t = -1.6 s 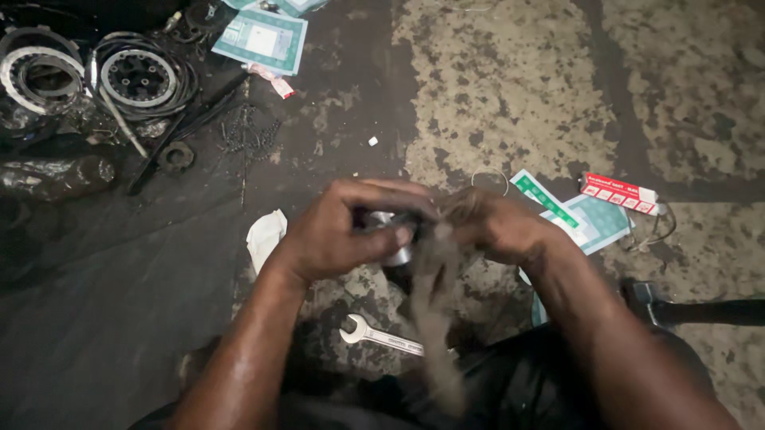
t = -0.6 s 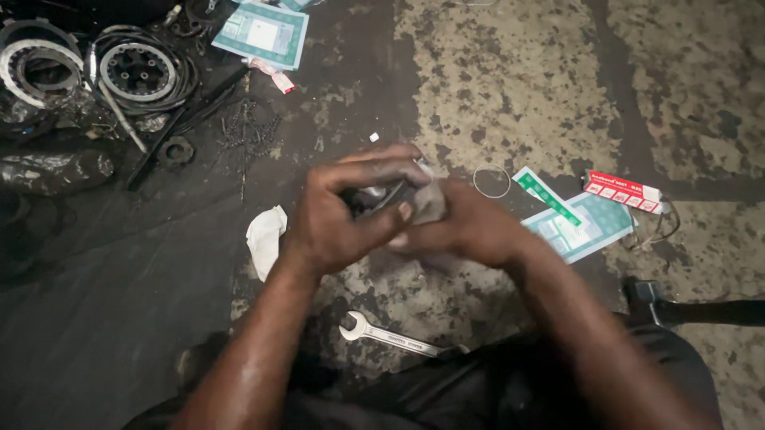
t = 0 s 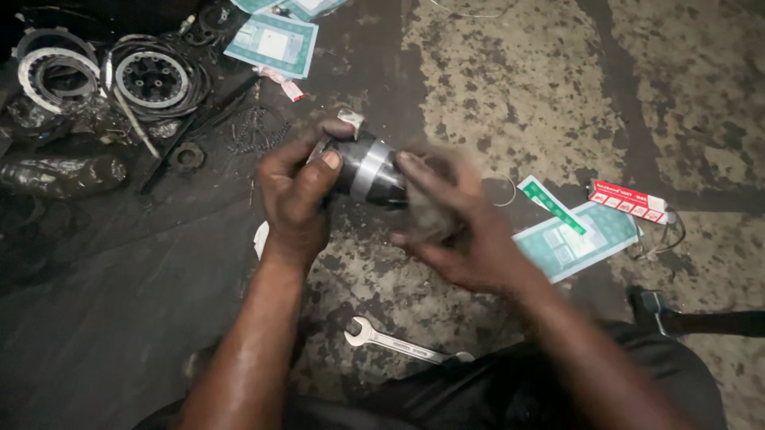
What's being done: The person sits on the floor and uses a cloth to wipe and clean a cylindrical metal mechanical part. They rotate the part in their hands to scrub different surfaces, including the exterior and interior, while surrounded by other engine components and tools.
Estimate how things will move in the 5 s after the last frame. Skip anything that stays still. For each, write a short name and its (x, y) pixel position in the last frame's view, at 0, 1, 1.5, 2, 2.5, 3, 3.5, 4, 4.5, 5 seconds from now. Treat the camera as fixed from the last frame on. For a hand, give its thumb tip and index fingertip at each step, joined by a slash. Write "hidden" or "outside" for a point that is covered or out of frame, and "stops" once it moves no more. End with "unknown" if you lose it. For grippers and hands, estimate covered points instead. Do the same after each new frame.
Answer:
black and silver conical metal housing: (368, 171) (358, 158) (360, 158) (408, 207) (396, 183) (421, 187) (407, 177) (416, 196) (409, 187) (415, 190)
dirty grey-brown cloth: (436, 197) (440, 212) (447, 202) (446, 205) (447, 246) stops
left hand: (328, 162)/(348, 132) (307, 151)/(330, 122) (323, 141)/(335, 117) (428, 196)/(430, 171) (369, 154)/(366, 118) (369, 159)/(407, 182) (356, 154)/(406, 186) (397, 181)/(372, 143) (395, 230)/(379, 123) (398, 222)/(400, 156)
right hand: (408, 233)/(409, 159) (432, 205)/(435, 186) (445, 166)/(450, 140) (437, 191)/(430, 186) (455, 238)/(453, 147) (459, 147)/(431, 162) (431, 193)/(441, 138) (426, 213)/(425, 156) (431, 206)/(427, 170) (417, 222)/(425, 169)

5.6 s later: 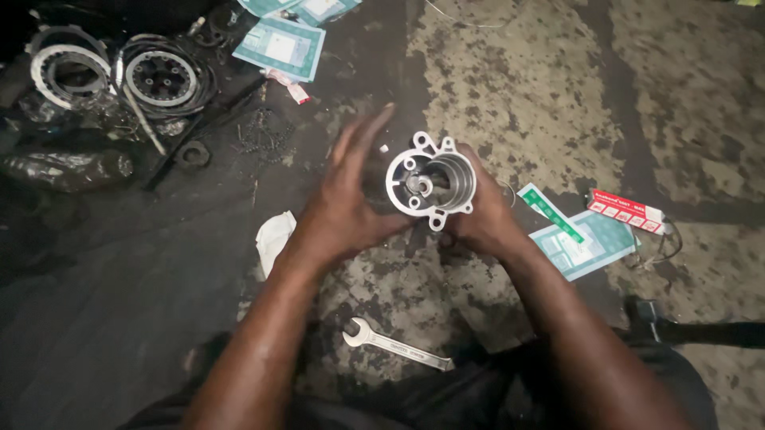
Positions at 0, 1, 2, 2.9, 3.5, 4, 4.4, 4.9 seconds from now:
black and silver conical metal housing: (430, 182) (430, 177) (400, 207) (405, 168) (390, 185) (386, 203) (387, 218) (387, 216)
dirty grey-brown cloth: (452, 250) (452, 250) (452, 250) (452, 250) (456, 214) (455, 224) (463, 213) (458, 212)
left hand: (418, 225)/(397, 110) (386, 194)/(386, 193) (381, 230)/(377, 212) (372, 168)/(366, 173) (349, 156)/(360, 164) (342, 156)/(357, 155) (348, 163)/(372, 170) (352, 164)/(372, 174)
right hand: (421, 214)/(429, 152) (429, 210)/(446, 160) (422, 217)/(420, 203) (444, 168)/(430, 166) (469, 196)/(475, 196) (464, 185)/(464, 193) (460, 171)/(459, 176) (453, 175)/(451, 174)

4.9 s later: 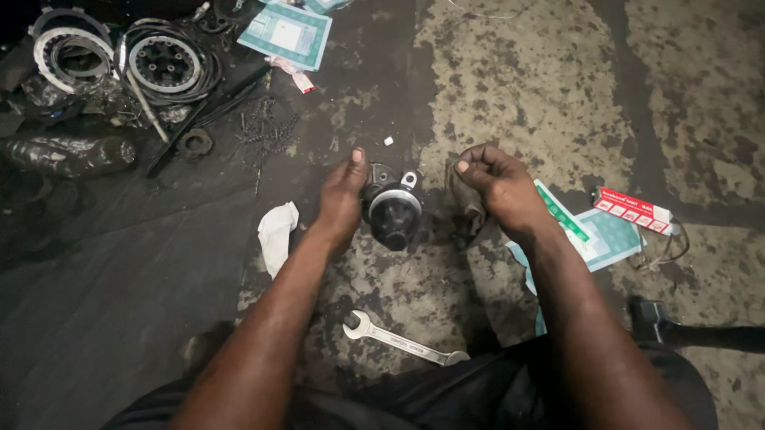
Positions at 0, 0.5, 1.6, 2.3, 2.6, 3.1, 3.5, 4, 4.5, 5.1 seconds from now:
black and silver conical metal housing: (392, 209) (394, 234) (402, 234) (402, 243) (404, 242) (398, 243) (398, 242) (402, 251) (407, 239) (406, 247)
dirty grey-brown cloth: (467, 205) (425, 214) (444, 223) (429, 218) (416, 218) (423, 225) (423, 234) (417, 230) (443, 216) (422, 207)
left hand: (358, 155)/(378, 166) (382, 167)/(381, 173) (389, 161)/(390, 181) (387, 157)/(396, 186) (391, 175)/(395, 183) (382, 164)/(383, 197) (384, 161)/(382, 187) (397, 162)/(403, 192) (385, 160)/(397, 186) (394, 159)/(398, 192)
right hand: (461, 168)/(459, 167) (395, 205)/(388, 190) (427, 185)/(425, 176) (423, 190)/(419, 188) (412, 206)/(407, 191) (418, 204)/(403, 195) (417, 202)/(409, 192) (409, 213)/(405, 204) (428, 186)/(431, 178) (402, 210)/(403, 201)

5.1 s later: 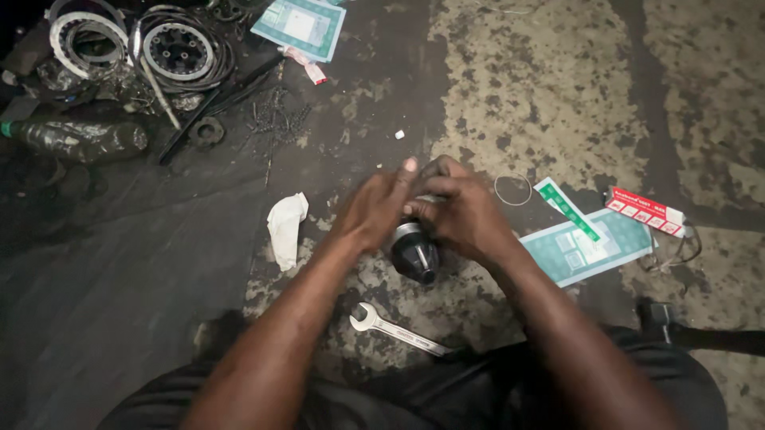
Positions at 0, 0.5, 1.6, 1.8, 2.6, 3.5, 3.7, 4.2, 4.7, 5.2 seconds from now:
black and silver conical metal housing: (412, 244) (409, 239) (404, 234) (408, 233) (416, 234) (399, 215) (412, 226) (418, 236) (432, 230) (413, 217)
dirty grey-brown cloth: (430, 203) (442, 241) (436, 247) (430, 216) (445, 226) (457, 190) (441, 194) (438, 212) (457, 195) (414, 169)
left hand: (403, 156)/(405, 190) (400, 159)/(393, 200) (390, 158)/(388, 194) (391, 158)/(398, 188) (392, 161)/(399, 189) (374, 152)/(389, 173) (391, 157)/(393, 184) (393, 151)/(395, 193) (409, 190)/(423, 192) (389, 163)/(397, 158)
right hand: (409, 207)/(411, 198) (416, 213)/(416, 208) (416, 203)/(415, 197) (414, 200)/(414, 197) (419, 195)/(421, 197) (472, 149)/(469, 149) (418, 188)/(421, 183) (431, 181)/(428, 169) (460, 159)/(464, 157) (417, 185)/(407, 171)

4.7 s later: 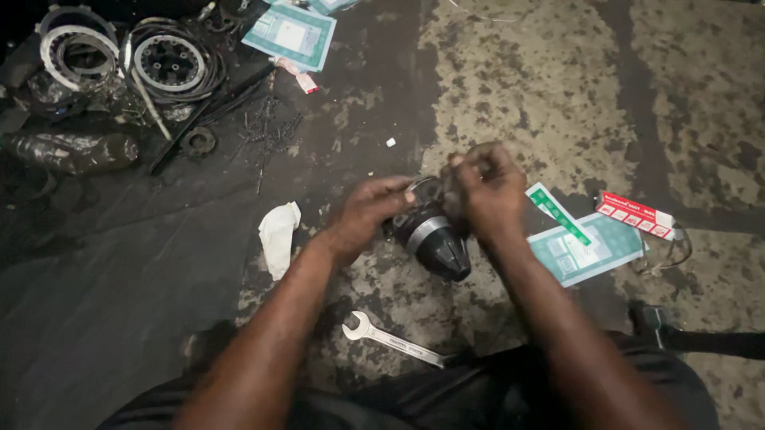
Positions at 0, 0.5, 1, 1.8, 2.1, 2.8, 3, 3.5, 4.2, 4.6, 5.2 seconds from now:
black and silver conical metal housing: (430, 233) (411, 220) (394, 211) (398, 220) (400, 219) (391, 209) (387, 205) (400, 232) (402, 243) (393, 217) (388, 212)
dirty grey-brown cloth: (455, 197) (412, 172) (480, 192) (426, 186) (430, 190) (405, 173) (468, 172) (403, 187) (417, 190) (413, 183) (398, 174)
left hand: (407, 192)/(421, 195) (387, 166)/(395, 161) (374, 162)/(388, 164) (395, 152)/(399, 170) (395, 155)/(390, 168) (373, 144)/(388, 162) (363, 143)/(383, 154) (376, 131)/(384, 178) (399, 146)/(396, 189) (344, 125)/(372, 163) (348, 124)/(387, 160)
right hand: (458, 161)/(462, 160) (416, 188)/(405, 174) (524, 134)/(502, 143) (431, 186)/(429, 166) (433, 171)/(425, 163) (423, 192)/(417, 178) (474, 155)/(463, 146) (419, 204)/(414, 184) (414, 207)/(414, 180) (432, 196)/(434, 159) (402, 222)/(403, 147)

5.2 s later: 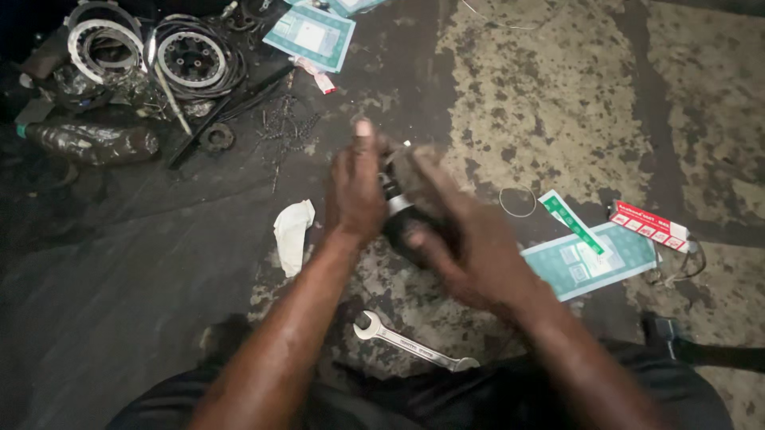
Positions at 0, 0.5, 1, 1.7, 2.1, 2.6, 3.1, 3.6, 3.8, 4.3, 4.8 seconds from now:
black and silver conical metal housing: (400, 215) (409, 234) (401, 209) (439, 218) (417, 232) (395, 205) (390, 217) (453, 284) (409, 228) (405, 221) (412, 224)
dirty grey-brown cloth: (412, 177) (419, 193) (431, 161) (462, 175) (525, 181) (435, 177) (464, 169) (481, 213) (514, 200) (445, 200) (494, 198)
left hand: (363, 128)/(400, 164) (391, 142)/(398, 182) (322, 130)/(362, 151) (430, 166)/(423, 173) (400, 152)/(405, 181) (358, 134)/(375, 164) (357, 133)/(371, 158) (478, 208)/(464, 222) (385, 148)/(397, 172) (378, 131)/(395, 161) (384, 142)/(380, 182)
right hand: (415, 224)/(418, 151) (429, 214)/(428, 181) (448, 206)/(427, 184) (462, 178)/(446, 166) (579, 129)/(528, 135) (435, 206)/(422, 178) (507, 176)/(468, 155) (491, 174)/(470, 188) (558, 138)/(527, 136) (448, 206)/(445, 182) (539, 139)/(509, 132)

